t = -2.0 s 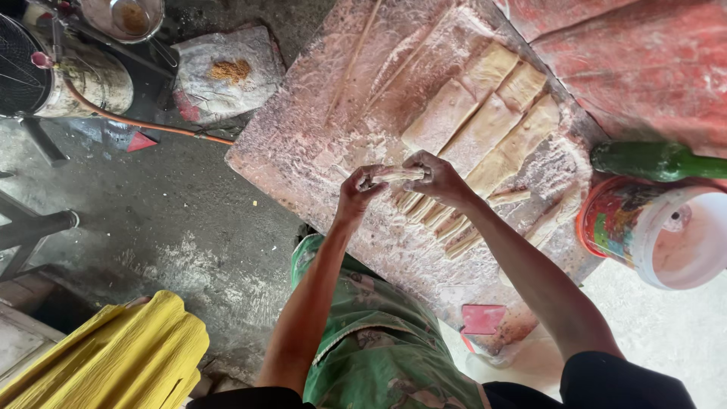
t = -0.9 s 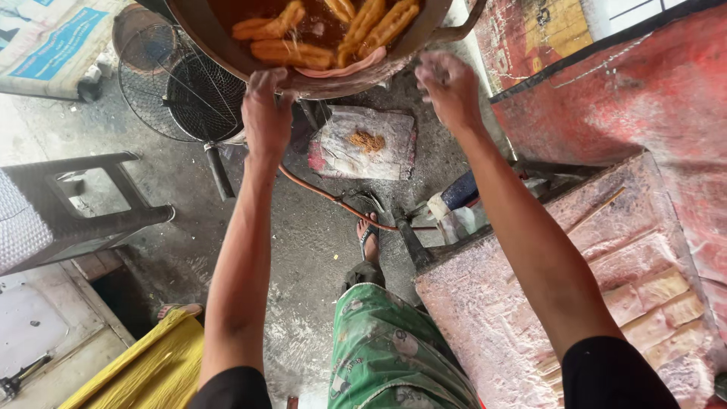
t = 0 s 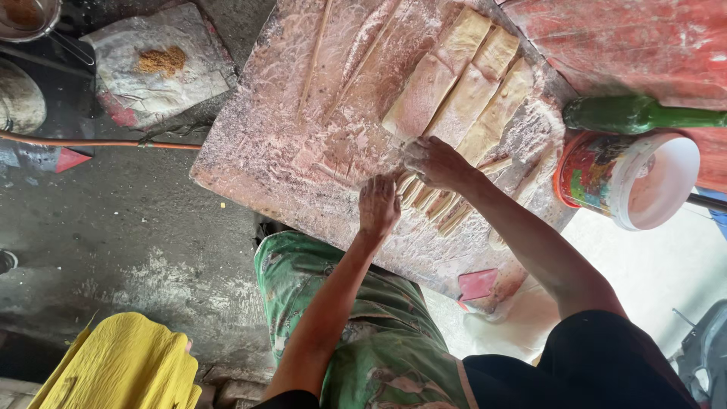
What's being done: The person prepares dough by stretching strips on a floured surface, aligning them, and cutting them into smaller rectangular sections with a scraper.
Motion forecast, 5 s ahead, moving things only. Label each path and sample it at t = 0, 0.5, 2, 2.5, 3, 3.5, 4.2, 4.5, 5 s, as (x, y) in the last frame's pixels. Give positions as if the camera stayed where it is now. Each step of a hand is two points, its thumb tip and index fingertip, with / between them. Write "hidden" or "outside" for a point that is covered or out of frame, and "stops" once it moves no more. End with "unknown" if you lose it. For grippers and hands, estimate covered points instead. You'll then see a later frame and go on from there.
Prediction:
small dough strip: (399, 176) (302, 156) hidden hidden hidden hidden hidden hidden hidden
small dough strip: (411, 189) (411, 189) (381, 176) (346, 168) outside hidden hidden hidden hidden
small dough strip: (425, 197) (425, 197) (425, 197) (425, 197) (425, 197) (425, 197) (425, 197) (395, 190) (373, 187)
left hand: (394, 190)/(392, 174) (267, 175)/(265, 165) (375, 196)/(369, 182) (325, 181)/(325, 172) outside outside (371, 206)/(370, 184) (385, 198)/(376, 184) (360, 186)/(359, 179)
right hand: (421, 176)/(407, 161) (346, 140)/(341, 131) (400, 171)/(386, 157) (377, 161)/(373, 153) (77, 31)/(76, 22) outside (394, 197)/(379, 183) (405, 184)/(392, 169) (387, 184)/(388, 173)

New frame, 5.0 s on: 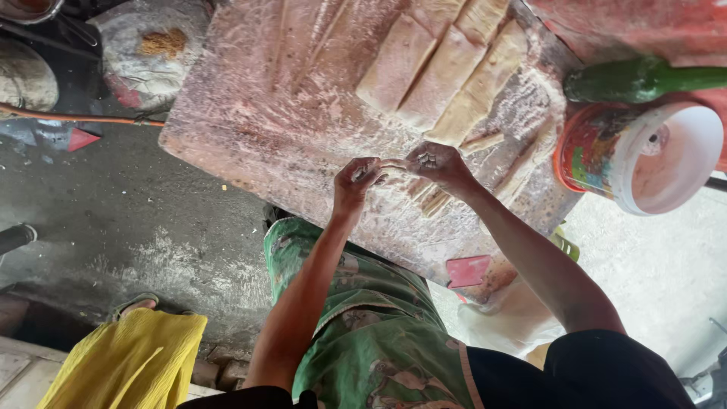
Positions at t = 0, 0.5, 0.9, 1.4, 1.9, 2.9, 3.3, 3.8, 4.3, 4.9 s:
small dough strip: (393, 165) (32, 90) outside hidden hidden hidden hidden hidden hidden hidden
small dough strip: (423, 190) hidden hidden hidden (382, 181) outside outside hidden hidden hidden
small dough strip: (435, 202) (435, 202) (435, 202) (435, 202) (435, 202) (435, 202) (435, 202) (435, 202) (358, 184) (216, 133)
left hand: (379, 169)/(379, 162) (96, 129)/(96, 122) outside (105, 130)/(98, 127) (380, 193)/(375, 180) outside outside (153, 144)/(156, 138) (352, 201)/(350, 186) (198, 155)/(197, 146)
right hand: (408, 168)/(409, 157) (219, 74)/(217, 67) outside (173, 52)/(168, 43) (406, 179)/(398, 165) (87, 5)/(87, 1) outside (243, 81)/(250, 81) (381, 189)/(373, 175) (315, 126)/(314, 118)

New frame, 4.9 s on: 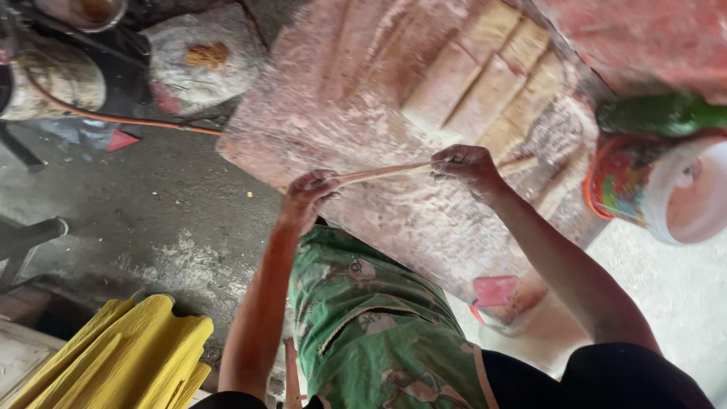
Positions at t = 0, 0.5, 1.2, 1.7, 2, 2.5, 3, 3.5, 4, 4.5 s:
small dough strip: (384, 173) outside hidden hidden hidden hidden hidden hidden hidden hidden
long flat dough slab: (486, 100) (486, 100) (486, 100) (486, 100) (486, 100) (486, 100) (484, 140) (481, 142) (468, 141) (474, 147)
left hand: (329, 184)/(327, 175) (5, 55)/outside (205, 143)/(205, 134) (347, 159)/(345, 144) (385, 178)/(381, 167) (482, 129)/(494, 116) (486, 109)/(501, 90) (497, 114)/(502, 96) (481, 109)/(490, 102) (494, 131)/(499, 127)
right hand: (440, 166)/(437, 158) (170, 8)/outside (290, 153)/(294, 151) (389, 223)/(397, 208) (478, 239)/(484, 233) (510, 120)/(523, 109) (498, 121)/(512, 119) (504, 125)/(517, 122) (495, 123)/(501, 121) (510, 138)/(505, 133)

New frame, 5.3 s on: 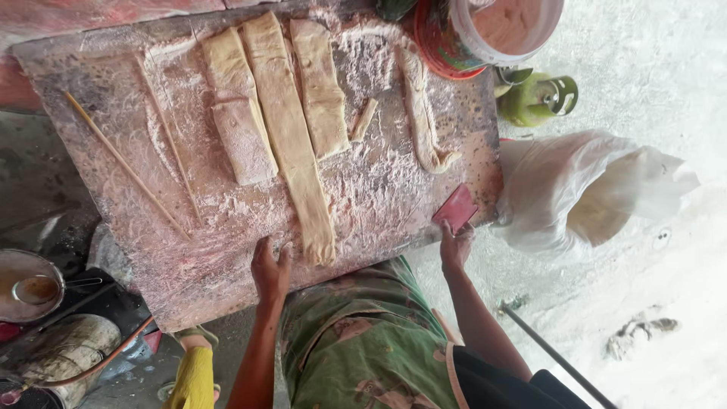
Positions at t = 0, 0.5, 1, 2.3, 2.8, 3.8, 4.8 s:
red plastic dough scraper: (456, 209) (440, 230) (344, 192) (420, 198) (467, 216) stops
long flat dough slab: (295, 159) (280, 171) (279, 180) (302, 238) (305, 240) (304, 222) (312, 205)
left hand: (291, 241)/(281, 232) (281, 193)/(264, 201) (290, 191)/(290, 197) (306, 220)/(306, 209) (292, 236)/(288, 220) (257, 228)/(254, 211) (224, 173)/(220, 170)
right hand: (444, 221)/(465, 223) (435, 231)/(443, 220) (349, 197)/(351, 177) (419, 207)/(426, 195) (339, 250)/(339, 234) (352, 227)/(346, 215) (328, 179)/(325, 167)

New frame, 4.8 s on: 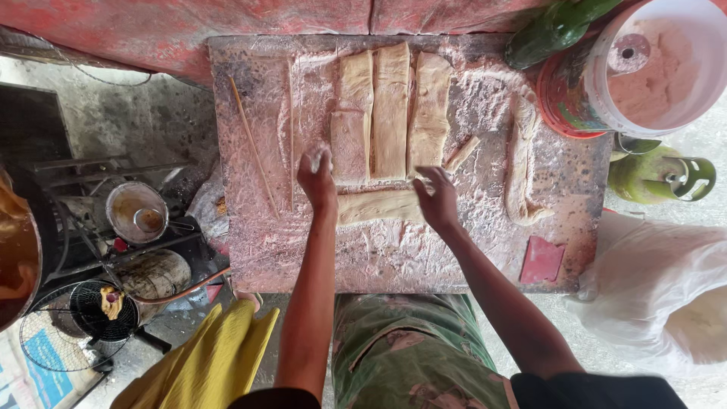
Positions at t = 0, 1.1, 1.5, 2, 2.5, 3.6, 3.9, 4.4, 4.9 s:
red plastic dough scraper: (542, 260) (542, 260) (536, 242) (528, 233) (347, 165) (533, 245) (533, 255) stops
long flat dough slab: (350, 143) (354, 159) (337, 160) (329, 166) (323, 181) (321, 174) (323, 234) (386, 248) (397, 227)
left hand: (327, 153)/(324, 150) (333, 174)/(354, 181) (325, 202)/(331, 189) (287, 220)/(294, 215) (280, 215)/(291, 208) (306, 187)/(317, 181) (320, 255)/(334, 241) (356, 260)/(366, 256) (364, 234)/(371, 224)
right hand: (415, 182)/(416, 170) (342, 224)/(342, 214) (519, 244)/(555, 248) (516, 240)/(547, 239) (354, 174)/(360, 166) (509, 239)/(537, 236) (373, 195)/(342, 197) (433, 232)/(432, 224) (445, 230)/(449, 227)

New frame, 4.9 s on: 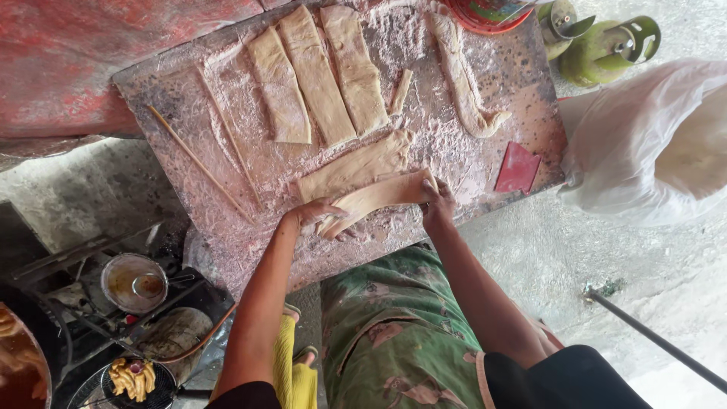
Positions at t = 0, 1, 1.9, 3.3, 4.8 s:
long flat dough slab: (378, 197) (358, 211) stops
left hand: (345, 214)/(350, 203) (272, 234)/(271, 229) (381, 232)/(378, 200) (302, 264)/(280, 237) (292, 272)/(276, 254)
right hand: (427, 182)/(430, 177) (403, 203)/(412, 190) (405, 183)/(417, 186) (371, 230)/(398, 188) (323, 253)/(337, 207)

